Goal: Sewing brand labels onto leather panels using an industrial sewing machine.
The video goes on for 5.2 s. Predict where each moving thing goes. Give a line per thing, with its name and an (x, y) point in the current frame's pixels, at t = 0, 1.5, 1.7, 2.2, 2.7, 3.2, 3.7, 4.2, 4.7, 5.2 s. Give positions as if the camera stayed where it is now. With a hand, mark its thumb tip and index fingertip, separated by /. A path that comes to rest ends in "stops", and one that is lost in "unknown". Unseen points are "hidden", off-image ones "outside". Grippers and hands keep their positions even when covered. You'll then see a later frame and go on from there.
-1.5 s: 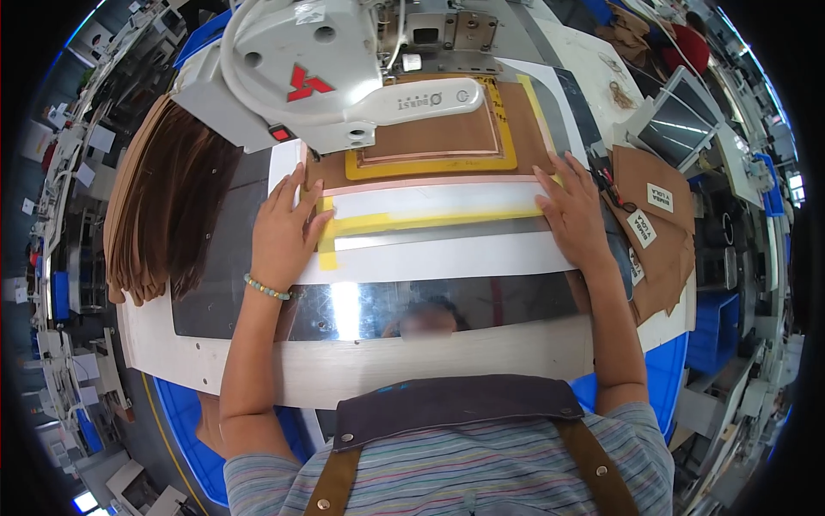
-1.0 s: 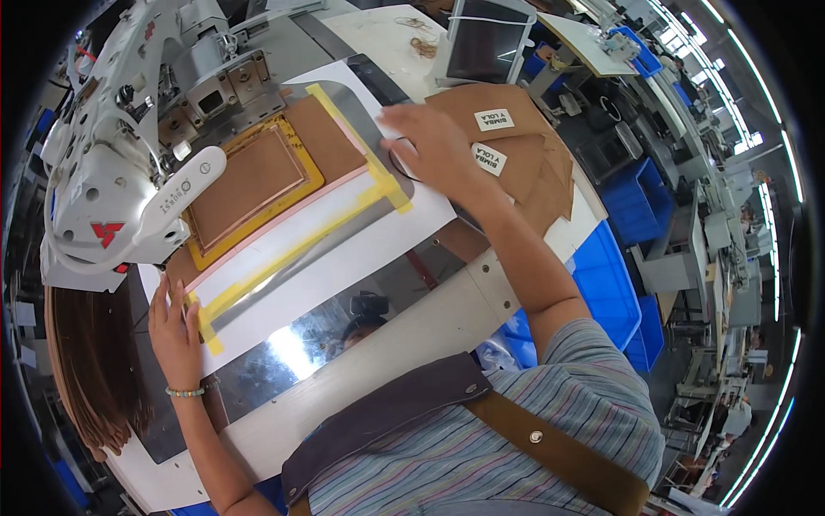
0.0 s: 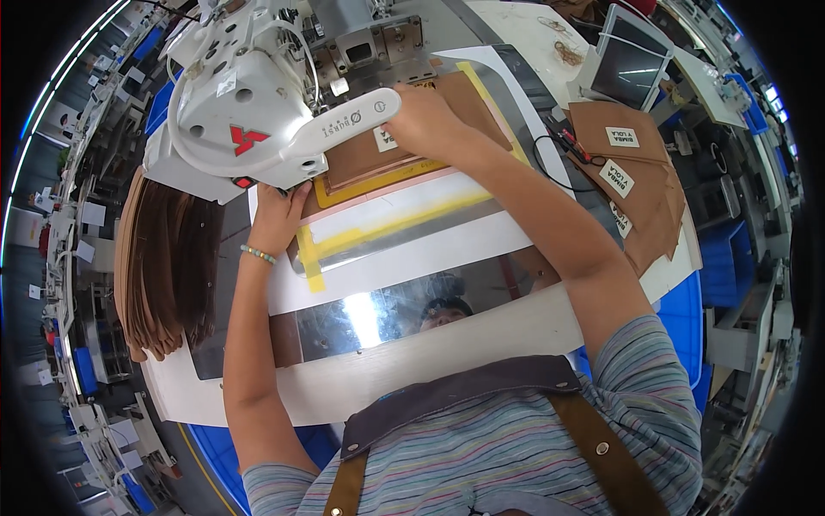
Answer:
brown pocket panel with white brand label: (374, 142) (386, 135) (389, 133) (387, 131) (386, 128) (386, 138) (365, 135) (371, 140) (383, 175) (393, 199)
left hand: (304, 191)/(301, 174) (298, 168)/(303, 150) (309, 157)/(313, 139) (313, 167)/(314, 152) (308, 167)/(313, 152) (300, 175)/(302, 159) (298, 179)/(299, 158) (291, 179)/(290, 159) (272, 203)/(276, 193) (294, 236)/(300, 223)
right hand: (391, 124)/(383, 127) (349, 179)/(328, 189) (352, 179)/(330, 186) (357, 175)/(335, 181) (356, 173)/(334, 180) (358, 172)/(338, 182) (352, 171)/(333, 180) (351, 154)/(334, 154) (360, 168)/(336, 168) (381, 184)/(355, 184)

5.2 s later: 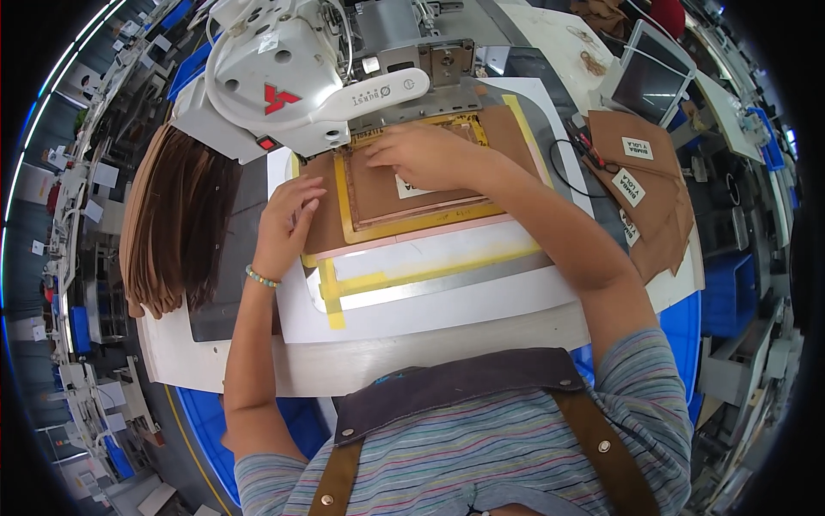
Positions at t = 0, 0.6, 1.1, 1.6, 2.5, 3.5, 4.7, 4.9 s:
brown pocket panel with white brand label: (412, 179) (417, 174) (409, 174) (385, 177) (327, 195) (303, 202) (310, 196) (309, 196)
left hand: (311, 203)/(318, 192) (379, 209)/(385, 178) (382, 213)/(386, 177) (392, 209)/(394, 175) (360, 205)/(368, 178) (330, 235)/(339, 209) (310, 231)/(322, 210) (292, 229)/(304, 208)
right hand: (402, 164)/(376, 161) (483, 164)/(463, 143) (475, 162)/(458, 143) (447, 168)/(431, 146) (387, 181)/(379, 168) (386, 211)/(373, 198) (374, 179)/(360, 167) (394, 179)/(384, 168)

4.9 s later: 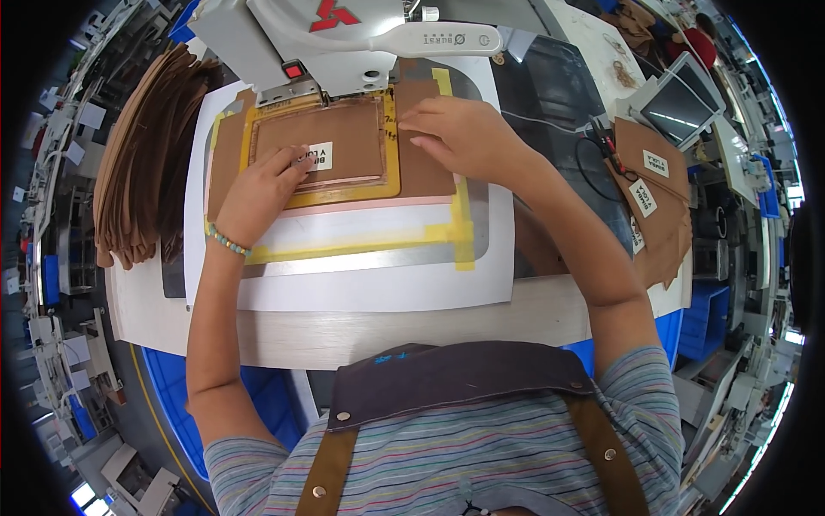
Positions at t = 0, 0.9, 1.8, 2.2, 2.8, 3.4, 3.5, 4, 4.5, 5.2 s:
left hand: (292, 179)/(309, 157) (331, 147)/(332, 133) (338, 142)/(342, 138) (344, 143)/(345, 138) (341, 143)/(342, 139) (323, 137)/(326, 136) (329, 139)/(330, 135) (339, 143)/(340, 135) (330, 142)/(331, 136) (323, 142)/(324, 137)
right hand: (418, 141)/(408, 127) (351, 135)/(339, 118) (354, 141)/(354, 133) (362, 143)/(359, 132) (359, 140)/(357, 129) (373, 120)/(372, 111) (361, 129)/(361, 116) (361, 131)/(363, 125) (360, 131)/(355, 118) (372, 118)/(374, 110)

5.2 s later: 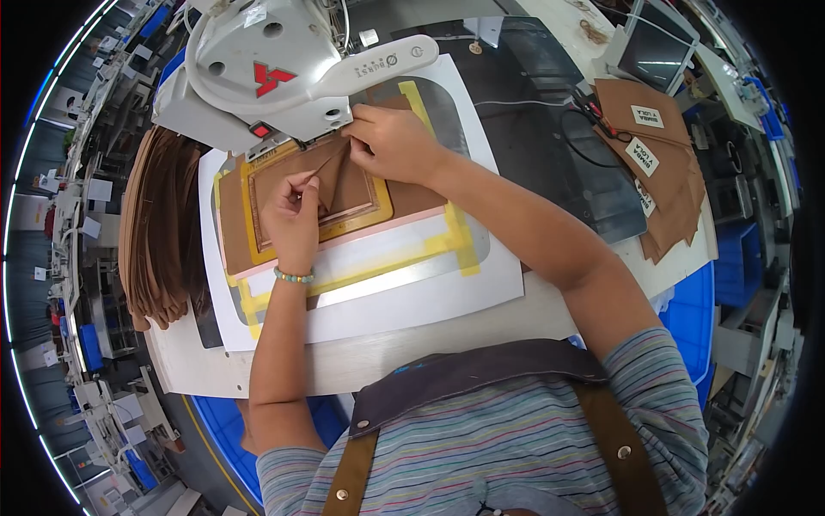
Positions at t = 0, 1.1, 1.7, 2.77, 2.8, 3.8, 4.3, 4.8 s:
left hand: (314, 180)/(315, 175) (325, 177)/(325, 174) (322, 176)/(322, 174) (323, 176)/(322, 175) (323, 176)/(322, 175) (316, 173)/(318, 173) (325, 175)/(324, 175) (340, 169)/(338, 159)
right hand: (353, 147)/(353, 139) (355, 163)/(352, 157) (347, 164)/(348, 159) (352, 161)/(347, 154) (353, 158)/(348, 152) (350, 161)/(347, 155) (353, 161)/(349, 156) (357, 159)/(356, 154)

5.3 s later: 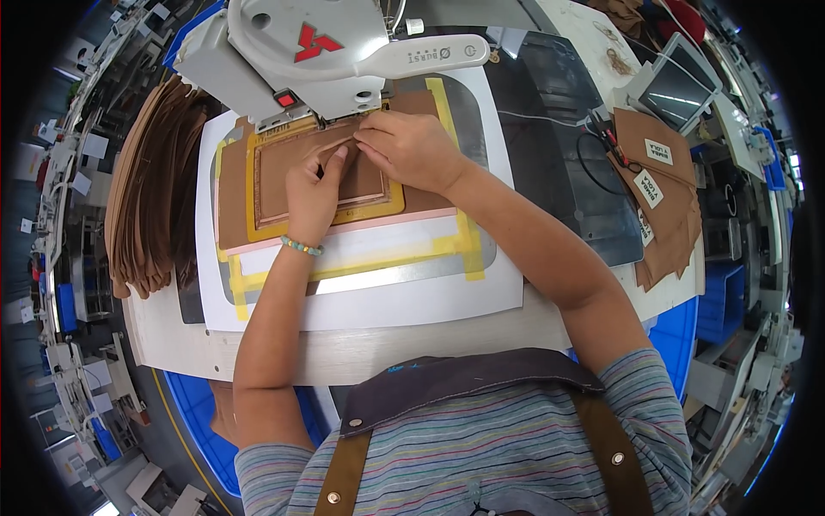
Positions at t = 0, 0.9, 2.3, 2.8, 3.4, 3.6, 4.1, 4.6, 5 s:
red and black thread snips: (611, 147) (611, 147) (611, 147) (611, 147) (603, 133) (604, 130) (388, 189) (358, 186) (357, 185)
right hand: (364, 149)/(361, 139) (365, 147)/(363, 136) (369, 149)/(363, 141) (372, 156)/(373, 147) (605, 142)/(609, 129) (601, 137)/(606, 128) (387, 158)/(369, 163) (351, 155)/(344, 163) (352, 154)/(346, 163)

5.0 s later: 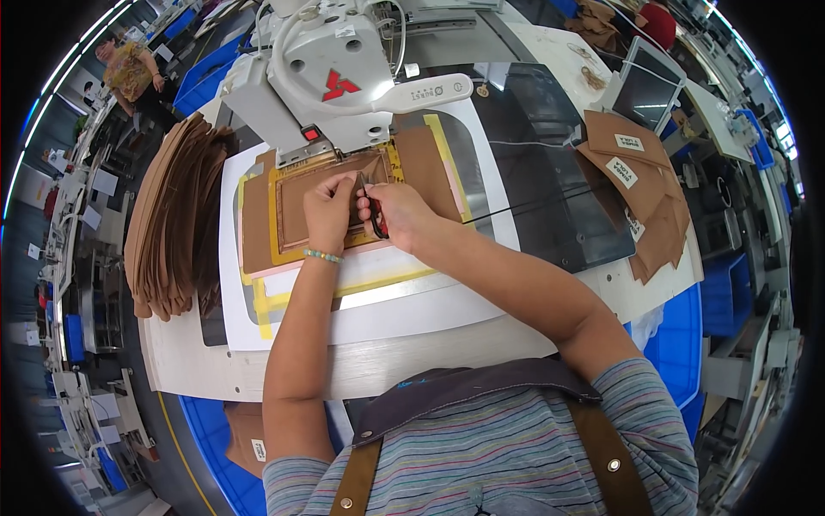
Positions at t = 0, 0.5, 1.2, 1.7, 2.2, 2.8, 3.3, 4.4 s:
red and black thread snips: (373, 210) (368, 209) (377, 199) (373, 201) (392, 206) (539, 145) (562, 136) (562, 136)
left hand: (352, 176)/(358, 178) (356, 175)/(361, 177) (355, 174)/(353, 168) (354, 174)/(351, 173) (350, 174)/(348, 169) (338, 190)/(337, 184) (338, 188)/(338, 178) (344, 195)/(342, 189)
right hand: (364, 186)/(361, 193) (366, 183)/(363, 189) (365, 179)/(359, 183) (363, 180)/(361, 183) (378, 179)/(373, 186) (514, 156)/(523, 138) (374, 178)/(361, 164) (371, 170)/(367, 168)

